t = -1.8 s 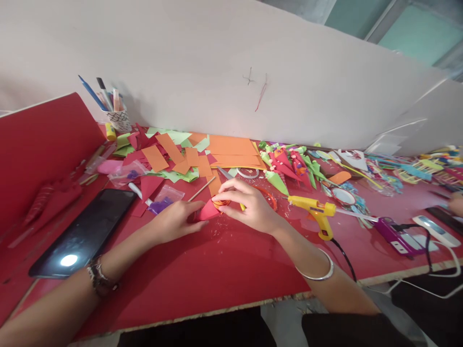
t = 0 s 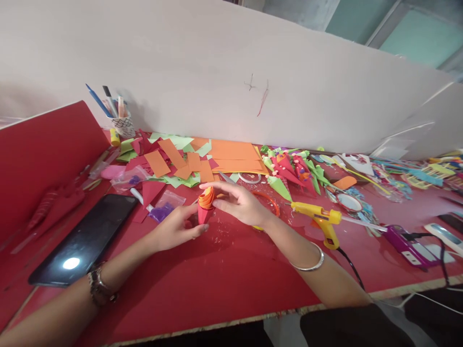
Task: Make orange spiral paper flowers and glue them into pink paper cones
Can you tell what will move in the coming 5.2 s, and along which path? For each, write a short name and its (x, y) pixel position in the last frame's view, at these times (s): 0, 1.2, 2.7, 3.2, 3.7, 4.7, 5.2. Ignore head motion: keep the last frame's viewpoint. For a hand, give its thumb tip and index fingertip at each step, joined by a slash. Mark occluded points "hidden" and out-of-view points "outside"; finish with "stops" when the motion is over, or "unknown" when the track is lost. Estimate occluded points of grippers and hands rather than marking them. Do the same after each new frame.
pink paper cone with orange spiral flower: (204, 206) (207, 210) (197, 212) (198, 213) (200, 212) (201, 205) (202, 202)
left hand: (207, 226)/(205, 225) (201, 217)/(198, 216) (201, 217)/(192, 213) (203, 219)/(193, 215) (200, 216)/(192, 212) (203, 215)/(198, 214) (206, 215)/(204, 201)
right hand: (214, 202)/(200, 187) (216, 216)/(207, 205) (209, 213)/(208, 210) (210, 212)/(210, 212) (211, 212)/(212, 213) (212, 206)/(212, 213) (212, 203)/(214, 209)

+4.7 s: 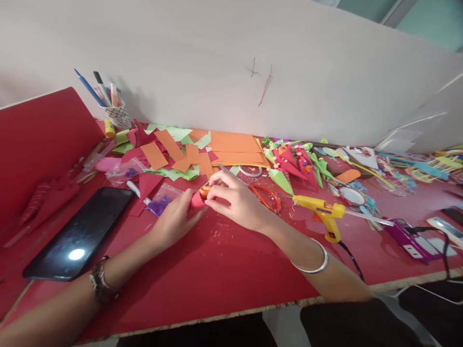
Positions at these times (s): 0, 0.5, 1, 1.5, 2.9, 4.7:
pink paper cone with orange spiral flower: (199, 199) (200, 196) (199, 198) (193, 200) (194, 214) (204, 220)
left hand: (201, 208)/(196, 207) (204, 208)/(202, 194) (205, 209)/(203, 195) (204, 208)/(206, 200) (205, 218)/(198, 211) unknown
right hand: (210, 199)/(210, 207) (210, 196)/(212, 203) (205, 205)/(206, 207) (210, 208)/(202, 204) (199, 234)/(188, 200) (193, 242)/(180, 201)

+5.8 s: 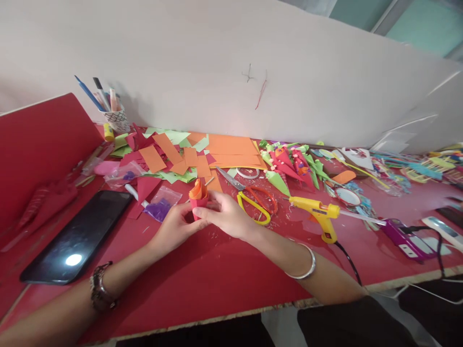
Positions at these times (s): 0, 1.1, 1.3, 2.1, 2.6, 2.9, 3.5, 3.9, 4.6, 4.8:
pink paper cone with orange spiral flower: (198, 200) (199, 196) (199, 194) (210, 218) (223, 235) (224, 228) (225, 228) (225, 226) (225, 207) (226, 209)
left hand: (209, 218)/(211, 213) (209, 217)/(205, 224) (208, 216)/(206, 224) (218, 227)/(222, 209) (231, 245)/(239, 225) (236, 240)/(234, 228) (243, 240)/(247, 214) (236, 254)/(229, 178) (158, 178)/(157, 164) (138, 175)/(126, 155)
right hand: (194, 211)/(190, 195) (195, 207)/(192, 202) (196, 209)/(194, 203) (219, 227)/(216, 213) (218, 232)/(215, 229) (215, 239)/(212, 230) (220, 240)/(215, 234) (218, 238)/(212, 236) (226, 225)/(226, 205) (229, 226)/(231, 197)

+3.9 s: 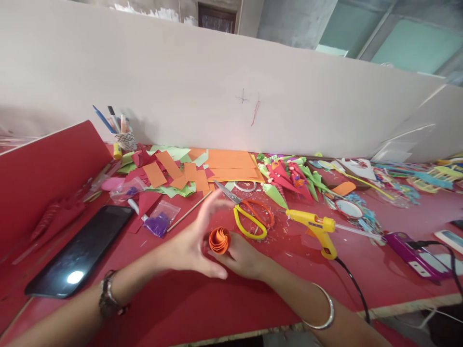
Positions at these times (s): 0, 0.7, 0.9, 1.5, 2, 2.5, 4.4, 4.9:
pink paper cone with orange spiral flower: (219, 241) (222, 221) stops
clear bag of purple craft material: (160, 222) (160, 222) (160, 222) (162, 220) (194, 236) (198, 246) hidden (184, 225)
left hand: (224, 270)/(221, 194) (159, 194)/(159, 181) (142, 191)/(132, 173) (171, 218)/(158, 217) (202, 235)/(194, 230) (207, 248)/(209, 228) unknown
right hand: (212, 253)/(207, 252) (223, 239)/(224, 220) (226, 241)/(229, 211) (223, 234)/(224, 212) (220, 240)/(209, 226) (219, 243)/(203, 241) (227, 226)/(223, 223) (229, 222)/(221, 219)

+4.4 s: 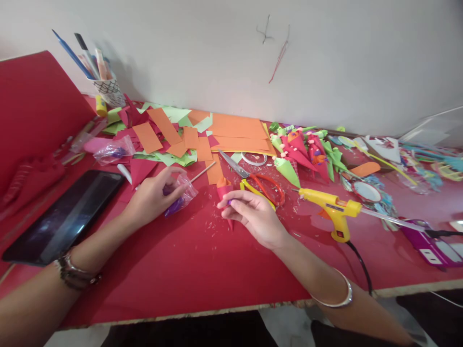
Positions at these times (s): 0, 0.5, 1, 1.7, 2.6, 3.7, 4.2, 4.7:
small purple bead: (230, 202) (234, 196) hidden hidden hidden (249, 196) (247, 189) (258, 183)
right hand: (232, 202)/(227, 199) (235, 198)/(225, 194) (244, 190)/(244, 210) (235, 197)/(232, 195) (236, 197)/(229, 194) (250, 185)/(245, 204) (249, 185)/(241, 192) (260, 181)/(249, 187)

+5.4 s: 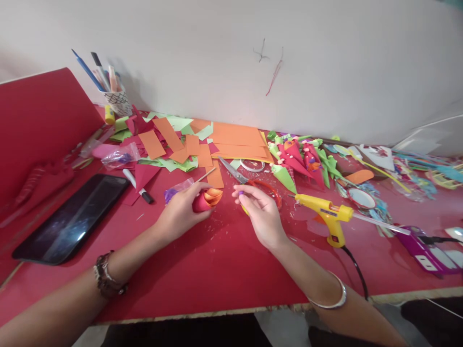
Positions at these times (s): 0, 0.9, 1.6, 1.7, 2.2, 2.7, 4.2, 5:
pink paper cone with orange spiral flower: (205, 200) (212, 211) (211, 211) (211, 211) (212, 211) (208, 220) hidden hidden
clear bag of purple craft material: (175, 193) (175, 193) (175, 193) (175, 193) (175, 193) (175, 193) (207, 217) (207, 224)
small purple bead: (239, 193) (225, 210) (224, 209) (224, 209) (223, 208) (223, 222) hidden hidden
left hand: (207, 207)/(212, 192) (214, 220)/(218, 202) (214, 220)/(217, 197) (214, 220)/(217, 197) (216, 219)/(218, 198) (196, 199)/(190, 172) (216, 227)/(221, 185) (209, 204)/(217, 211)
right hand: (241, 196)/(237, 188) (229, 213)/(221, 207) (228, 215)/(221, 205) (228, 214)/(222, 207) (229, 213)/(224, 204) (245, 201)/(239, 196) (224, 219)/(215, 211) (221, 227)/(206, 211)

